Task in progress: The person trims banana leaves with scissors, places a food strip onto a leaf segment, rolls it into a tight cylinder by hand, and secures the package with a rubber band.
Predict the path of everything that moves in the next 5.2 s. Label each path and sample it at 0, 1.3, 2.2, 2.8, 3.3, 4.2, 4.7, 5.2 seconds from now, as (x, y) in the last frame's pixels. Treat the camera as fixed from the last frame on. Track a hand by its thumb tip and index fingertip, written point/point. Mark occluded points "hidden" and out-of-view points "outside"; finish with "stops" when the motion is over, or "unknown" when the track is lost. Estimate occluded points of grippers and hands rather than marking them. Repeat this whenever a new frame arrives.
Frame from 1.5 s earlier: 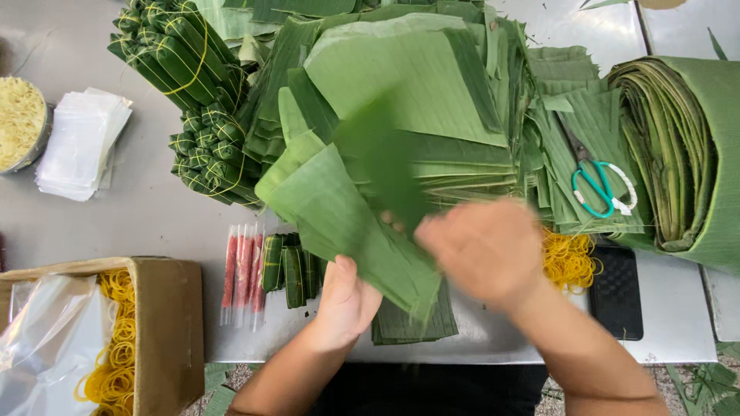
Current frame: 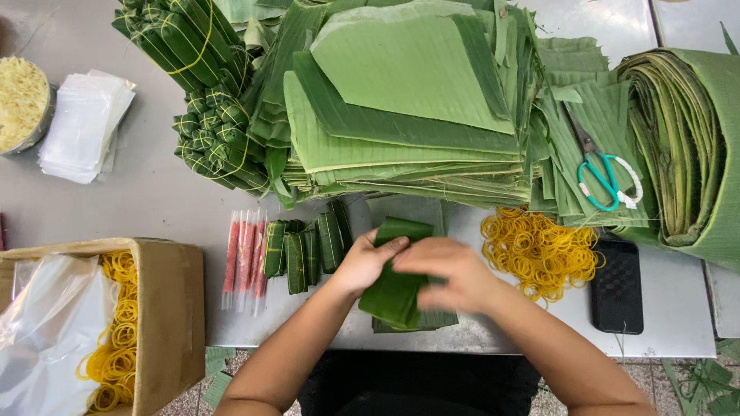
torn green banana leaf piece: (395, 275) (416, 235) (416, 237) (414, 224) (409, 217) (412, 258) (410, 261) hidden
long banana leaf wrapper strip: (410, 260) (410, 260) (410, 260) (410, 260) (410, 260) (407, 249) (408, 235) (410, 227)
plastic-wrapped pink meat strip: (230, 259) (228, 224) (414, 247) hidden hidden hidden hidden hidden
left hand: (401, 237)/(409, 235) (233, 230)/(217, 228) (387, 250)/(377, 252) (399, 245)/(394, 235) (398, 240)/(395, 228) (397, 295)/(398, 287) (403, 285)/(405, 271) (402, 262)/(399, 250)
right hand: (407, 292)/(400, 257) (406, 279)/(391, 259) (425, 253)/(440, 256) (417, 256)/(413, 241) (417, 247)/(409, 227) (419, 312)/(413, 268) (417, 289)/(415, 268) (416, 266)/(416, 248)

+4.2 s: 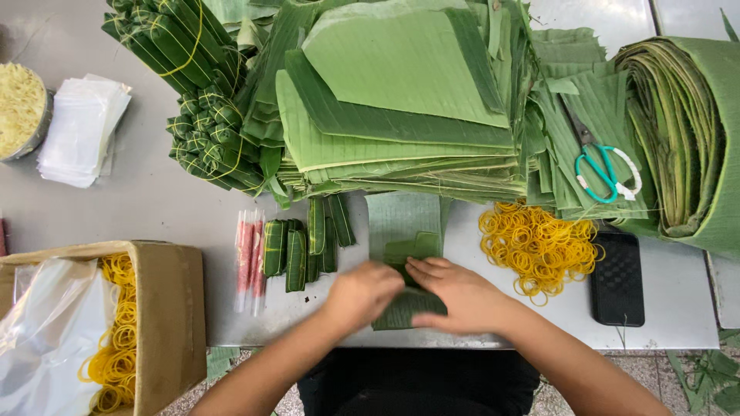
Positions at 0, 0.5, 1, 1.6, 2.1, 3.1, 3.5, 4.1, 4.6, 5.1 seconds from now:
long banana leaf wrapper strip: (405, 248) (406, 234) (408, 225) (404, 223) (388, 246) (418, 260) (431, 287) (438, 295) (447, 292) (460, 292)
left hand: (396, 294)/(397, 286) (402, 284)/(404, 269) (401, 261)/(398, 249) (394, 239)/(392, 214) (391, 250)/(380, 229) (425, 285)/(433, 245) (417, 331)/(423, 236) (420, 290)/(445, 269) (435, 330)/(442, 251) (452, 332)/(453, 256)
right hand: (418, 311)/(412, 266) (416, 288)/(414, 266) (415, 265)/(415, 246) (413, 238)/(410, 214) (447, 256)/(431, 248) (417, 322)/(411, 269) (432, 318)/(429, 257) (426, 299)/(421, 282) (453, 258)/(444, 246) (462, 257)/(446, 261)

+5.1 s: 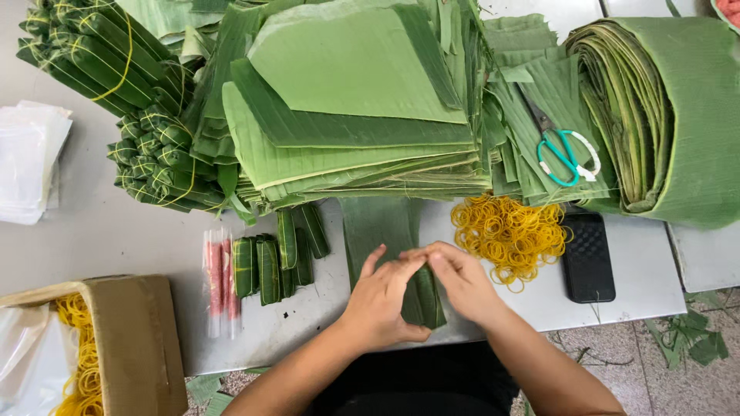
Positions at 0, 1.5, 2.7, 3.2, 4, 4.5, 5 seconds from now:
long banana leaf wrapper strip: (425, 295) (378, 267) (373, 301) (257, 287) (251, 282) stops
pale green banana leaf sheet: (345, 64) (345, 64) (345, 64) (345, 64) (315, 133) (373, 193) (350, 240)
yellow rubber band: hidden (368, 263) (386, 302) hidden hidden hidden hidden
left hand: (428, 331)/(420, 256) (371, 302)/(383, 236) (377, 355)/(380, 256) (273, 325)/(231, 252) (323, 244)/(343, 212) (322, 240)/(336, 227) (356, 268)/(354, 249)
right hand: (430, 255)/(415, 260) (375, 320)/(375, 306) (396, 276)/(366, 270) (422, 142)/(426, 112) (414, 229)/(427, 184) (447, 247)/(439, 276) (378, 289)/(374, 270)

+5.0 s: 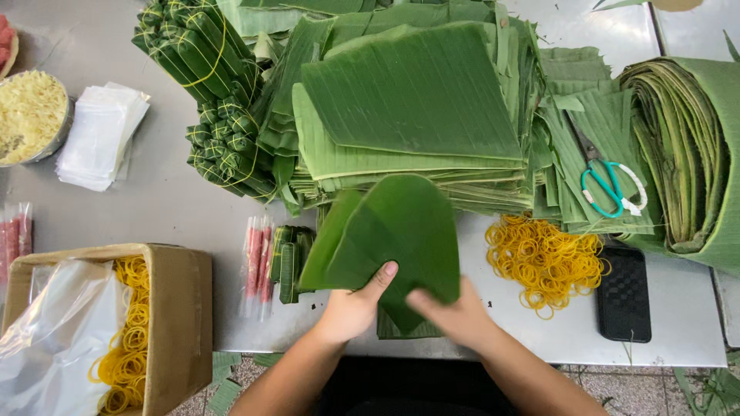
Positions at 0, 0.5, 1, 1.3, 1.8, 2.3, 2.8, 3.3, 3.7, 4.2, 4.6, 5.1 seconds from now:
pale green banana leaf sheet: (387, 245) (384, 263) (434, 309) (408, 306) (415, 311) (414, 250) (416, 249) (416, 256) (418, 256) (414, 247) (414, 243) (409, 242)
plastic-wrapped pink meat strip: (253, 265) (253, 265) (253, 265) (253, 265) (253, 265) (252, 239) (288, 252) (412, 269) (412, 277) hidden hidden hidden
long banana leaf wrapper strip: (405, 327) (405, 327) (405, 327) (405, 327) (405, 327) (405, 327) (405, 327) (405, 327) (405, 327) (405, 327) (405, 327) (411, 277)
left hand: (392, 272)/(391, 254) (390, 281)/(399, 255) (421, 304)/(435, 296) (400, 275)/(418, 276) (417, 315)/(407, 313) (256, 249)/(246, 242) (309, 272)/(300, 259) (384, 268)/(395, 264) (394, 284)/(386, 288) (411, 284)/(409, 270) (411, 273)/(406, 257) (418, 341)/(415, 319)
right hand: (411, 296)/(407, 277) (419, 313)/(416, 313) (444, 314)/(429, 283) (428, 353)/(406, 315) (418, 303)/(408, 282) (410, 297)/(398, 272) (403, 292)/(402, 263) (437, 275)/(441, 285) (433, 280)/(448, 285) (427, 282)/(425, 271) (422, 272)/(422, 255) (422, 263)/(418, 245)

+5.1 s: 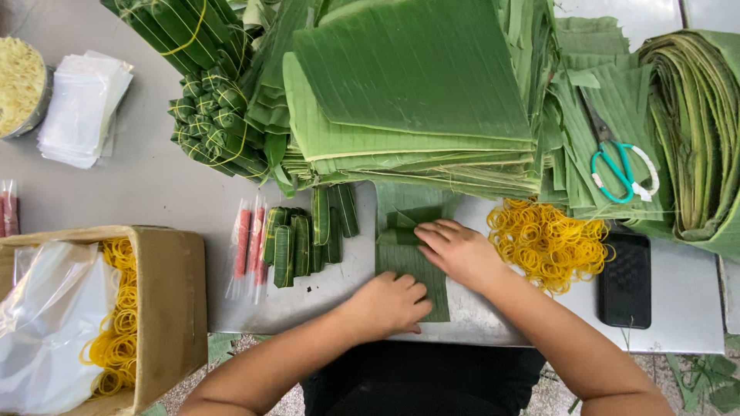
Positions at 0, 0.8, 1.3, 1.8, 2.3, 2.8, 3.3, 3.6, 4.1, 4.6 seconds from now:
pale green banana leaf sheet: (410, 228) (420, 265) (417, 265) hidden hidden hidden hidden hidden hidden hidden
long banana leaf wrapper strip: (412, 266) (416, 233) (417, 231) (415, 223) (414, 220) (416, 217) (417, 269) (431, 277) (436, 260) (443, 293)
left hand: (418, 330)/(415, 308) (410, 262)/(407, 255) (411, 279)/(408, 263) (407, 263)/(408, 248) (404, 243)/(404, 225) (406, 232)/(402, 207) (414, 274)/(420, 251) (426, 279)/(435, 255) (434, 299)/(428, 236) (418, 291)/(452, 263)
right hand: (424, 250)/(420, 231) (427, 277)/(428, 258) (424, 282)/(423, 264) (423, 262)/(422, 243) (425, 245)/(418, 219) (425, 236)/(422, 206) (433, 310)/(431, 264) (432, 321)/(430, 261) (431, 296)/(428, 242) (431, 296)/(424, 285)

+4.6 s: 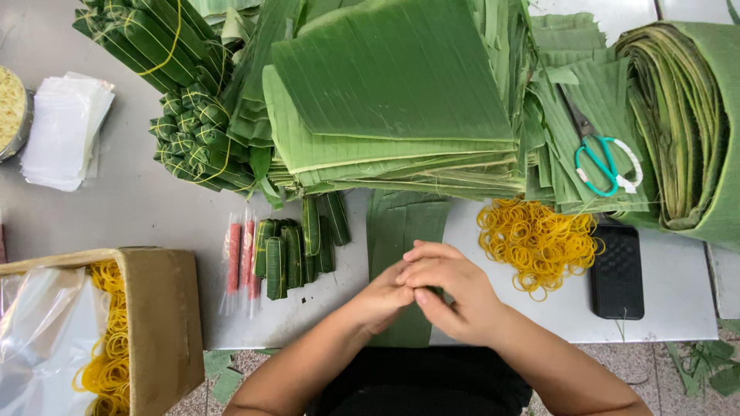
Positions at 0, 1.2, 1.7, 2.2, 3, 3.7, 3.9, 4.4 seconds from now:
long banana leaf wrapper strip: (425, 291) (452, 285) (439, 281) (427, 277) (376, 274) (413, 285) (400, 308) (268, 241)
yellow rubber band: hidden hidden hidden (437, 268) (396, 276) (418, 291) (397, 304) hidden
left hand: (406, 290)/(441, 260) (453, 317)/(451, 248) (438, 323)/(436, 242) (423, 315)/(419, 239) (405, 297)/(341, 231) (419, 330)/(416, 241) (388, 357)/(413, 265) (316, 281)/(311, 241)
right hand: (418, 294)/(411, 283) (478, 251)/(454, 251) (535, 237)/(535, 228) (456, 266)/(447, 267) (491, 263)/(440, 274) (430, 282)/(411, 258) (427, 274)/(417, 288) (423, 167)/(429, 149)

